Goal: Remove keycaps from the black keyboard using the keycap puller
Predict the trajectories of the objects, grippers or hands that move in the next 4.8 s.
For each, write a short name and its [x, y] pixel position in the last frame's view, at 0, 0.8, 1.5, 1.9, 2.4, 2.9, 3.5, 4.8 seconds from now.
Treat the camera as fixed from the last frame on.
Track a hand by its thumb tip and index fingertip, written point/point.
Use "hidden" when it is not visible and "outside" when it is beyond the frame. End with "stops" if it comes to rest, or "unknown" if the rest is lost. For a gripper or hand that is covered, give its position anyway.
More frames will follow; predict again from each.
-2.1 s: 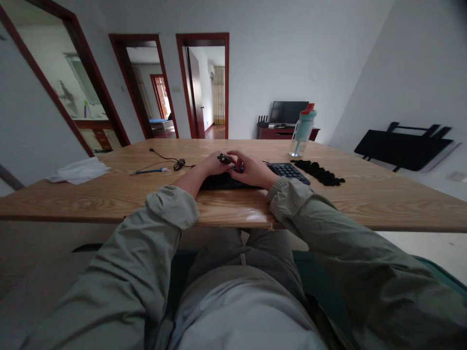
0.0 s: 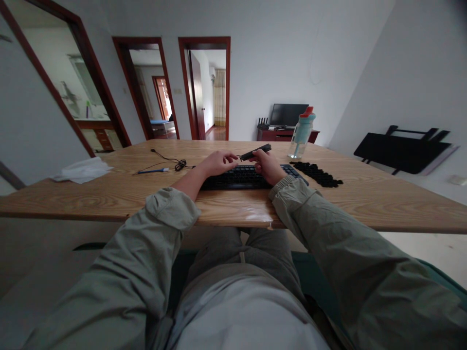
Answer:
black keycap puller: [255, 152] [258, 153] [252, 155] [252, 155] [251, 154] [251, 155] [247, 158] [242, 152]
left hand: [237, 165]/[238, 160] [239, 170]/[239, 162] [233, 170]/[233, 166] [230, 172]/[231, 167] [230, 171]/[231, 165] [231, 172]/[230, 165] [227, 175]/[231, 174] [227, 171]/[230, 171]
right hand: [253, 152]/[256, 154] [256, 152]/[257, 154] [246, 158]/[247, 161] [246, 159]/[246, 163] [245, 159]/[244, 164] [243, 159]/[244, 162] [240, 165]/[241, 164] [231, 164]/[237, 167]

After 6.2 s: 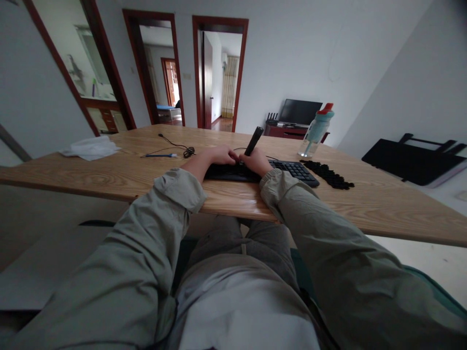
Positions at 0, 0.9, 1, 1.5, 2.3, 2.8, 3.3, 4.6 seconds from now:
black keycap puller: [253, 142] [261, 150] [263, 149] [264, 152] [267, 152] [266, 151] [266, 150] [261, 150]
left hand: [233, 165]/[239, 163] [238, 163]/[237, 161] [239, 162]/[238, 161] [233, 159]/[236, 158] [232, 159]/[234, 158] [232, 158]/[234, 158] [236, 157]/[240, 149] [240, 163]/[240, 162]
right hand: [241, 156]/[243, 161] [246, 147]/[250, 154] [248, 148]/[252, 154] [250, 155]/[251, 156] [258, 146]/[262, 160] [259, 143]/[262, 161] [261, 141]/[260, 160] [252, 142]/[253, 158]

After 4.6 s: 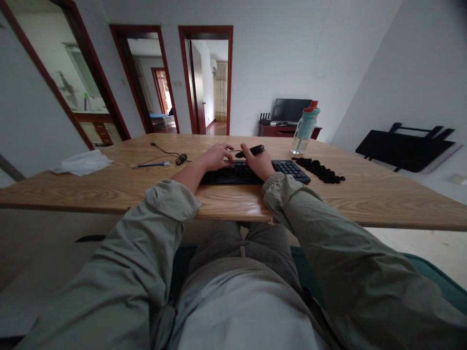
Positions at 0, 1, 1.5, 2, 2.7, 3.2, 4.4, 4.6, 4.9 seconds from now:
black keycap puller: [251, 152] [253, 153] [254, 153] [252, 154] [245, 162] [237, 161] [249, 154] stops
right hand: [241, 145]/[244, 161] [242, 150]/[245, 161] [244, 149]/[248, 162] [241, 151]/[244, 160] [231, 162]/[239, 163] [228, 162]/[232, 159] [237, 153]/[239, 158] stops

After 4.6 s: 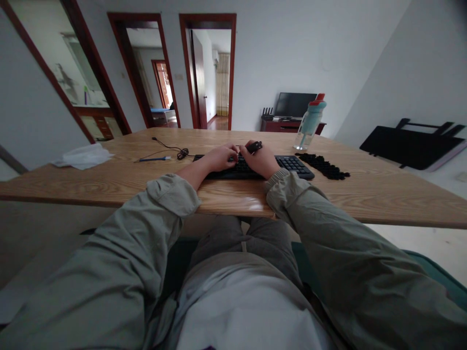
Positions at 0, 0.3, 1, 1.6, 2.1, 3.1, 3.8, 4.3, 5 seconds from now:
black keycap puller: [252, 148] [250, 149] [250, 143] [238, 138] [235, 141] [246, 140] [250, 143] [251, 144] [254, 145]
left hand: [234, 163]/[237, 164] [234, 163]/[236, 163] [227, 156]/[228, 154] [227, 159]/[230, 159] [227, 161]/[229, 162] [227, 161]/[231, 160] [230, 162]/[234, 159] [233, 162]/[233, 161] [232, 158]/[233, 158]
right hand: [240, 147]/[243, 152] [240, 147]/[242, 153] [237, 148]/[241, 154] [231, 151]/[234, 155] [225, 155]/[230, 157] [235, 154]/[240, 157] [235, 149]/[237, 157] [233, 144]/[240, 151] [241, 139]/[245, 151]

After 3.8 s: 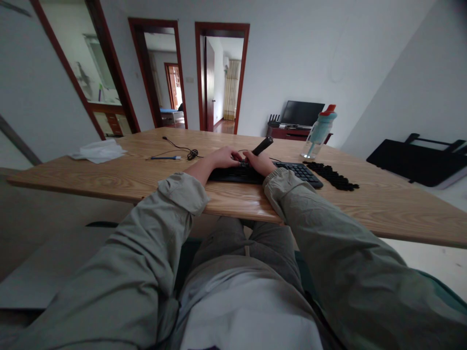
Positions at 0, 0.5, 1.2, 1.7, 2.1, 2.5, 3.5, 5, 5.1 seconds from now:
black keycap puller: [260, 148] [261, 149] [265, 150] [268, 150] [266, 150] [264, 150] [254, 159] [243, 182] [244, 183]
left hand: [239, 165]/[243, 163] [242, 166]/[241, 165] [241, 161]/[242, 161] [241, 162]/[242, 161] [239, 167]/[242, 166] [239, 167]/[242, 166] [243, 165]/[243, 163] [239, 191]/[247, 176] [240, 195]/[249, 178]
right hand: [245, 153]/[246, 161] [243, 148]/[250, 155] [253, 144]/[255, 155] [259, 146]/[262, 157] [255, 143]/[260, 157] [250, 145]/[253, 156] [239, 160]/[245, 160] [248, 180]/[240, 173] [248, 180]/[241, 174]

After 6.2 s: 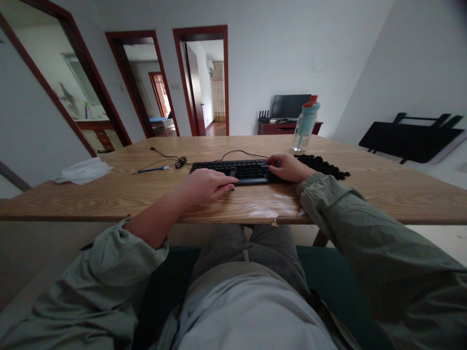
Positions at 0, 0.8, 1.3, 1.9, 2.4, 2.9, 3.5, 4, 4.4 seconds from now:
black keycap puller: [233, 179] [237, 155] [236, 155] [236, 146] [236, 145] [235, 144] [234, 144] [235, 142] [240, 143]
left hand: [232, 188]/[237, 183] [238, 147]/[236, 156] [231, 170]/[231, 170] [232, 167]/[231, 164] stops
right hand: [269, 168]/[265, 165] [235, 167]/[232, 163] [236, 166]/[231, 163] [233, 165]/[232, 163] [232, 164]/[232, 165] [231, 165]/[234, 167] [227, 149]/[233, 155] [224, 142]/[229, 151] [230, 147]/[231, 152]

